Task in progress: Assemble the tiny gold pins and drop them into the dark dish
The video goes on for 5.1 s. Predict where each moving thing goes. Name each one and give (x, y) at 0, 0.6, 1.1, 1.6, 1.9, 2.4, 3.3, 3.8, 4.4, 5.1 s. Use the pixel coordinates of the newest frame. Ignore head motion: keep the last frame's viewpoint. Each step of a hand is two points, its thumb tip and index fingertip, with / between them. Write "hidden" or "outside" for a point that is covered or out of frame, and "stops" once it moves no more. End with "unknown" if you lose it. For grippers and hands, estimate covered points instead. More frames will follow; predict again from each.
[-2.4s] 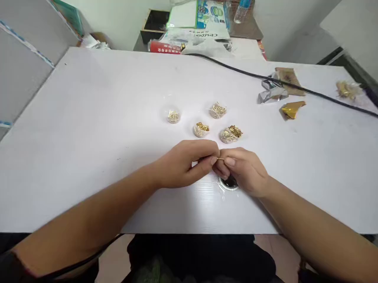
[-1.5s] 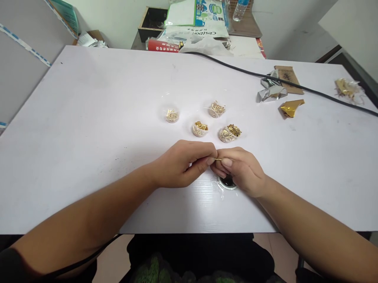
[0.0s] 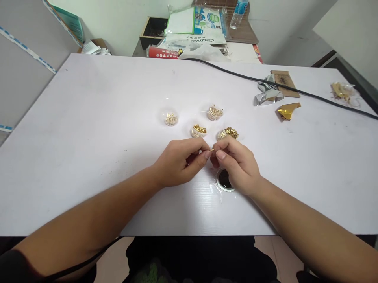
tiny gold pin: (212, 150) (212, 150) (213, 150) (197, 126) hidden hidden hidden hidden hidden hidden
tiny gold pin: hidden hidden hidden hidden hidden hidden (215, 108) (208, 147) (202, 156) (204, 150)
left hand: (210, 155)/(207, 161) (214, 155)/(209, 161) (213, 158)/(210, 168) (195, 128)/(196, 132) (202, 120)/(201, 128) (198, 122)/(200, 128) (205, 116)/(206, 122) (210, 150)/(205, 149) (205, 162)/(193, 160) (205, 152)/(201, 148)
right hand: (216, 151)/(216, 159) (215, 151)/(215, 150) (215, 150)/(214, 150) (212, 148)/(212, 153) (205, 148)/(204, 149) (202, 150)/(202, 148) (203, 149)/(201, 148) (210, 148)/(206, 152) (203, 159)/(200, 160) (203, 154)/(202, 154)

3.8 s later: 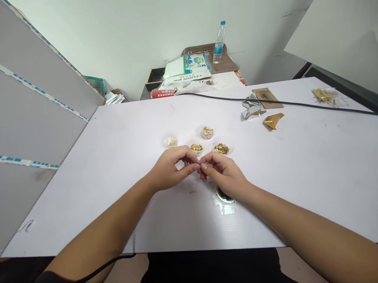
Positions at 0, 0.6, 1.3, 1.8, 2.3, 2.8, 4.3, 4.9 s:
tiny gold pin: (200, 164) (197, 171) (197, 166) (198, 166) (199, 167) (197, 167) (199, 167) hidden
left hand: (200, 166)/(198, 165) (199, 176)/(190, 175) (197, 168)/(195, 165) (200, 164)/(196, 164) (197, 164)/(196, 165) (189, 162)/(191, 169) (187, 163)/(190, 173) (187, 163)/(190, 174)
right hand: (200, 164)/(200, 167) (196, 173)/(197, 175) (197, 170)/(198, 169) (199, 168)/(199, 170) (201, 169)/(201, 172) (203, 169)/(202, 172) stops

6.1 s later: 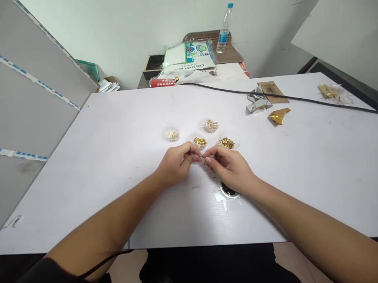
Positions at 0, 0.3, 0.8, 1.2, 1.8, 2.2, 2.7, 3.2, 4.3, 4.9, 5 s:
left hand: (196, 155)/(199, 157) (201, 156)/(197, 161) (203, 155)/(198, 166) (201, 154)/(198, 163) (202, 159)/(197, 167) (203, 160)/(196, 169) (202, 161)/(194, 169) (200, 162)/(196, 169) stops
right hand: (206, 159)/(204, 159) (206, 157)/(206, 160) (208, 156)/(210, 167) (207, 161)/(208, 166) (207, 163)/(209, 167) (209, 164)/(210, 168) (210, 163)/(210, 169) (209, 162)/(209, 169) (211, 163)/(214, 173) stops

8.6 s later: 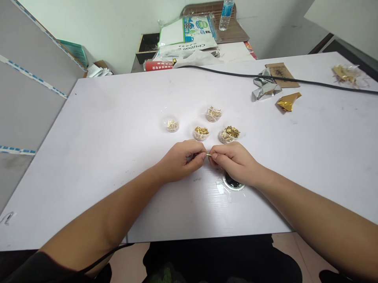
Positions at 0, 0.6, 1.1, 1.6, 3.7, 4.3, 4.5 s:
tiny gold pin: hidden hidden hidden hidden hidden (218, 103) (222, 96)
right hand: (213, 156)/(216, 169) (211, 155)/(215, 165) (210, 153)/(212, 166) (211, 150)/(213, 162) (207, 158)/(214, 167) (217, 155)/(221, 164) (228, 141)/(226, 147)

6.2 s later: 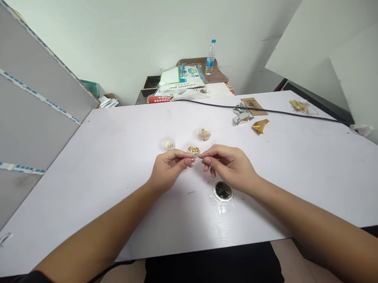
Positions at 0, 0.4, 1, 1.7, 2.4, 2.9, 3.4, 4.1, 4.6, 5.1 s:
tiny gold pin: (195, 156) (197, 167) (198, 166) (199, 169) (199, 169) (199, 169) hidden hidden (199, 167) (200, 167)
left hand: (193, 161)/(192, 159) (198, 166)/(192, 168) (195, 167)/(197, 170) (197, 170)/(198, 174) (195, 169)/(197, 174) (195, 170)/(195, 177) (192, 170)/(194, 179) (192, 169)/(194, 177) (193, 167)/(193, 175) (194, 167)/(194, 174)
right hand: (202, 159)/(199, 161) (199, 166)/(198, 174) (202, 166)/(201, 173) (203, 167)/(202, 175) (205, 169)/(201, 174) (211, 170)/(202, 175) (215, 172)/(204, 177) (202, 170)/(199, 175) (201, 168)/(198, 173) (204, 170)/(202, 177)

